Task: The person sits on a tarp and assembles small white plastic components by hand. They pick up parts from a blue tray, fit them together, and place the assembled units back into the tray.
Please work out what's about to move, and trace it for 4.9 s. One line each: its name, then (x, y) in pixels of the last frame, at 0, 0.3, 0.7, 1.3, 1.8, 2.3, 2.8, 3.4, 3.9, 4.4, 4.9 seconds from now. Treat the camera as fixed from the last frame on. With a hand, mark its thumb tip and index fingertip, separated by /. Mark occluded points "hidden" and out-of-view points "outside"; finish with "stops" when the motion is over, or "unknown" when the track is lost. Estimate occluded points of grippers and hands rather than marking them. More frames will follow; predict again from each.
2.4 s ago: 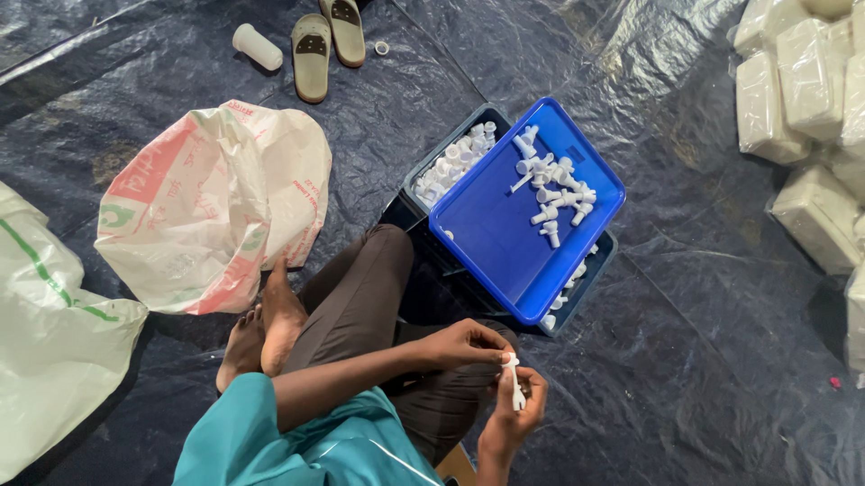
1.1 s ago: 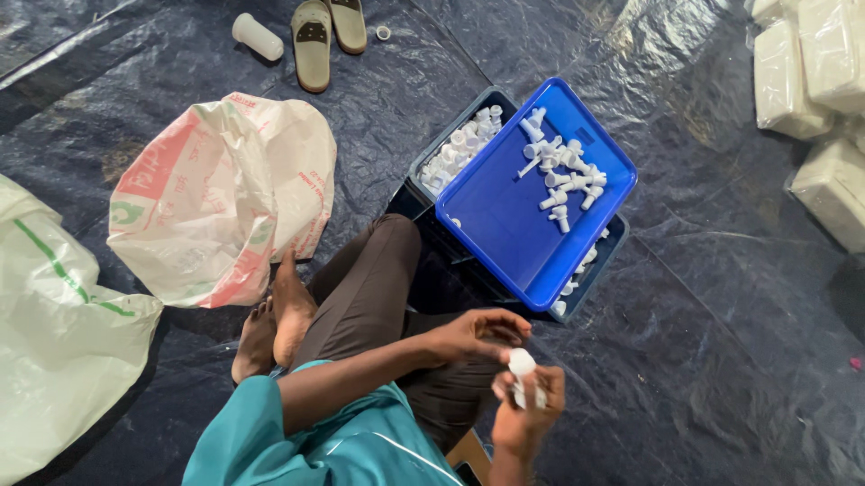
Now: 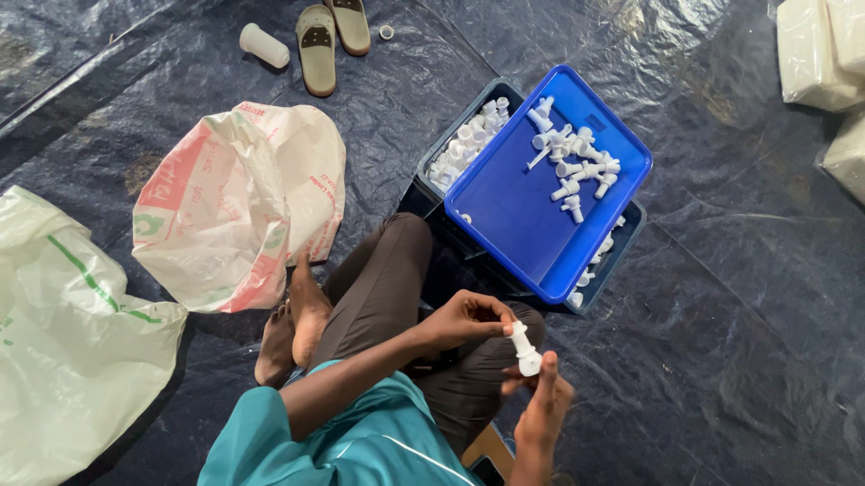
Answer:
white plastic tap: (524, 350) (519, 336) (512, 348) (517, 347) (498, 351) (498, 342) (473, 353) (480, 357) (480, 342) (495, 363) (494, 351)
left hand: (507, 329)/(511, 328) (502, 316)/(503, 316) (498, 323)/(502, 323) (505, 323)/(506, 324) (495, 324)/(496, 326) (500, 311)/(507, 322) (498, 308)/(499, 334) (508, 313)/(497, 345) (499, 295)/(490, 324) (521, 322)/(495, 349) (510, 305)/(492, 333)
right hand: (545, 357)/(524, 359) (531, 361)/(538, 346) (536, 355)/(509, 364) (537, 355)/(512, 356) (523, 353)/(496, 358) (500, 352)/(510, 349) (493, 343)/(478, 346) (478, 369)/(472, 350) (473, 354)/(493, 340) (521, 357)/(489, 352) (480, 364)/(503, 348)

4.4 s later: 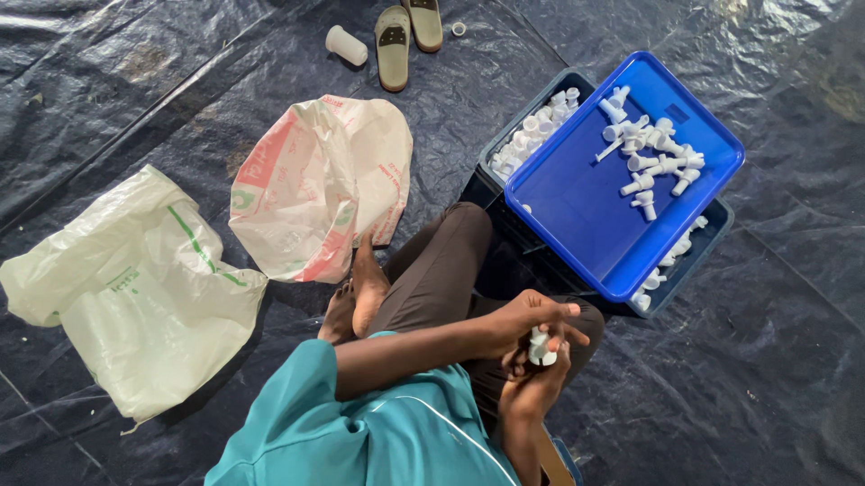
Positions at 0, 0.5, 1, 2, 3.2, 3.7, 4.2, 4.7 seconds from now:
white plastic tap: (541, 347) (541, 334) (538, 348) (531, 343) (532, 332) (538, 323) (527, 341) (545, 337)
left hand: (571, 306)/(542, 332) (561, 289)/(540, 316) (570, 312)/(539, 337) (567, 314)/(541, 336) (558, 301)/(539, 317) (560, 294)/(542, 310) (552, 310)/(543, 331) (489, 265)/(493, 266)
right hand: (570, 345)/(536, 337) (525, 345)/(551, 333) (558, 353)/(530, 345) (553, 350)/(522, 349) (530, 345)/(528, 333) (522, 339)/(546, 331) (546, 356)/(520, 349) (550, 353)/(528, 355)

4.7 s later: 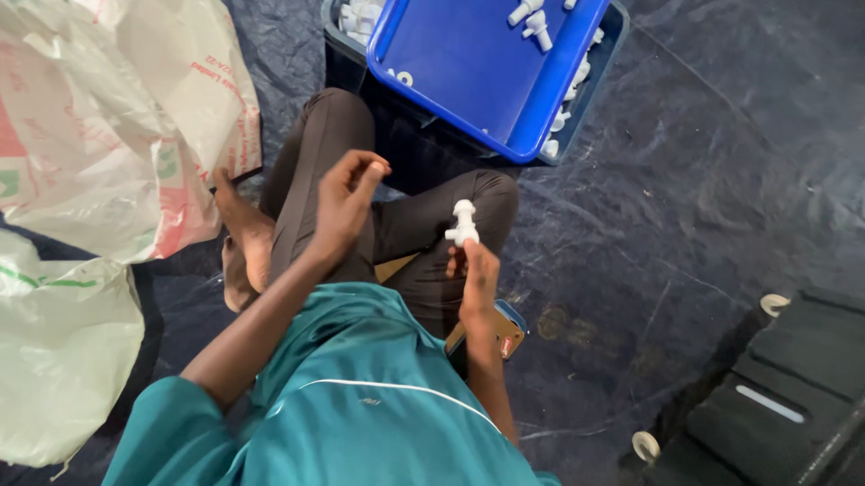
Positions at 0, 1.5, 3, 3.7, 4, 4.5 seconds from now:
white plastic tap: (464, 225) (502, 14) stops
white plastic tap: (538, 30) (520, 66) hidden (529, 235) (527, 235) (494, 244)
white and red plastic sack: (119, 115) (119, 115) (153, 136) (151, 131) stops
handful of white plastic ring nuts: hidden hidden hidden hidden (176, 168) (327, 8)
left hand: (380, 168)/(385, 167) (359, 114)/(352, 91) (218, 61)/(217, 79) (198, 108)/(195, 110) (170, 134)/(163, 133) (351, 15)/outside
right hand: (472, 239)/(452, 246) (535, 52)/(551, 27) (565, 176)/(545, 158) (560, 205)/(543, 183) (553, 211)/(541, 191) (530, 216)/(509, 207)

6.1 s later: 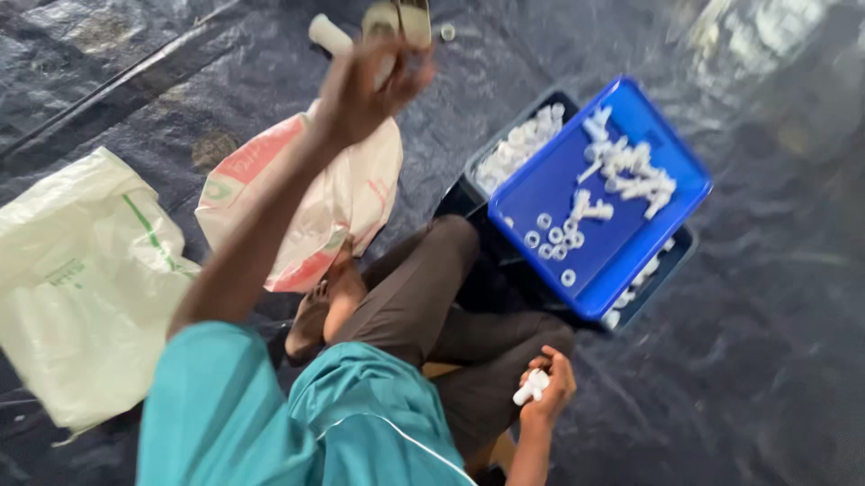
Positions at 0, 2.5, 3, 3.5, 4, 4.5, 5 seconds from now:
white plastic tap: (532, 387) (516, 388) (518, 400) (518, 394) (501, 386) (510, 313) (481, 295)
handful of white plastic ring nuts: hidden (361, 208) (546, 223) (537, 220) stops
white plastic ring nut: hidden hidden hidden hidden (497, 270) (486, 302) (469, 283)
left hand: (395, 84)/(390, 65) (375, 211)/(372, 194) (569, 236)/(576, 214) (548, 213)/(567, 196) (514, 263)/(524, 259) (494, 287)/(505, 287) (480, 264)/(482, 272)
right hand: (559, 355)/(546, 349) (536, 356)/(535, 354) (549, 373)/(536, 368) (550, 367)/(538, 362) (496, 370)/(507, 361) (505, 316)/(522, 298) (478, 298)/(494, 289)

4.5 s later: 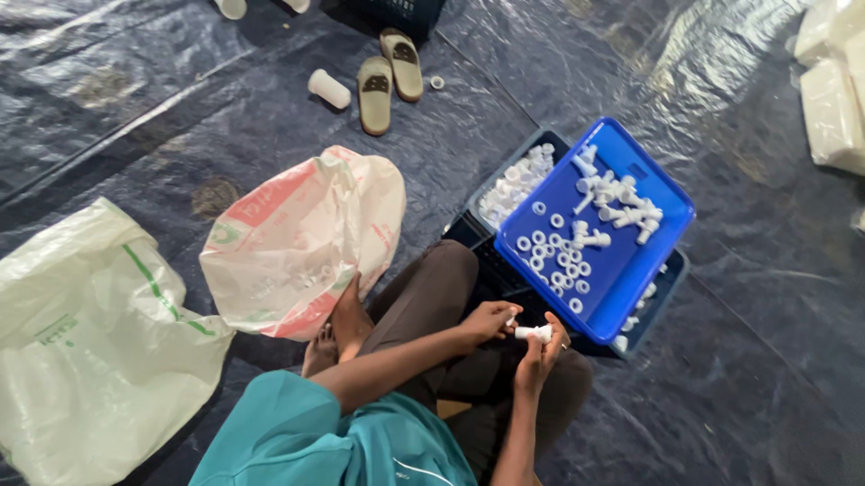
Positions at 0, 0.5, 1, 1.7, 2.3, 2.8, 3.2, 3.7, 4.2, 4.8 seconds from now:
white plastic tap: (535, 332) (506, 316) (488, 308) (505, 245) (532, 262) (536, 268) (535, 270) (521, 271) (521, 276) (508, 279)
white plastic ring nut: (512, 323) (495, 305) (479, 293) (502, 226) (525, 250) (524, 257) (524, 258) (507, 263) (492, 259) (498, 269)
left hand: (520, 307)/(529, 307) (505, 286)/(505, 294) (484, 293)/(480, 287) (504, 228)/(502, 219) (525, 255)/(522, 246) (530, 246)/(522, 265) (527, 246)/(526, 255) (509, 241)/(522, 241) (488, 226)/(511, 230) (523, 238)/(537, 258)
right hand: (532, 335)/(545, 316) (504, 319)/(517, 310) (487, 316)/(500, 305) (503, 251)/(513, 239) (552, 263)/(541, 257) (542, 270)/(538, 263) (536, 270)/(536, 264) (516, 271)/(528, 262) (516, 274)/(523, 267) (508, 274)/(508, 269)

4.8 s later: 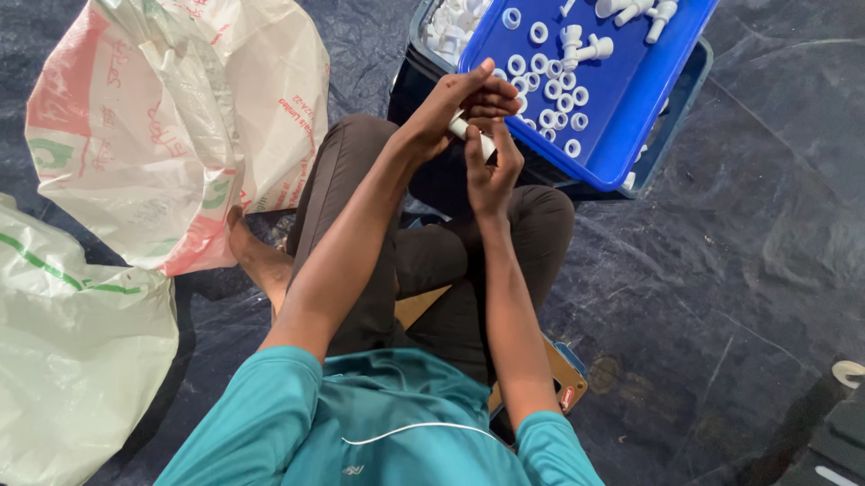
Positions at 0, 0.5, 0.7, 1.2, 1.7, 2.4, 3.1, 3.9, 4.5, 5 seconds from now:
white plastic tap: (473, 136) (482, 135) (476, 134) (493, 124) (516, 113) (467, 90) (465, 100) (430, 93) (462, 89) (493, 85)
white plastic ring nut: (457, 124) (470, 118) (475, 115) (488, 108) (502, 94) (454, 69) (458, 77) (421, 71) (457, 67) (489, 59)
left hand: (485, 66)/(510, 94) (489, 75)/(519, 94) (502, 84)/(520, 88) (516, 123)/(526, 93) (507, 92)/(521, 85) (459, 54)/(472, 49) (455, 55)/(468, 50) (419, 53)/(422, 39) (455, 45)/(463, 41) (481, 53)/(493, 55)
right hand: (472, 129)/(472, 121) (487, 123)/(474, 124) (491, 113)/(467, 116) (520, 114)/(490, 130) (529, 110)/(521, 99) (478, 117)/(504, 89) (455, 121)/(473, 99) (438, 119)/(439, 119) (462, 106)/(477, 95) (505, 97)/(490, 112)

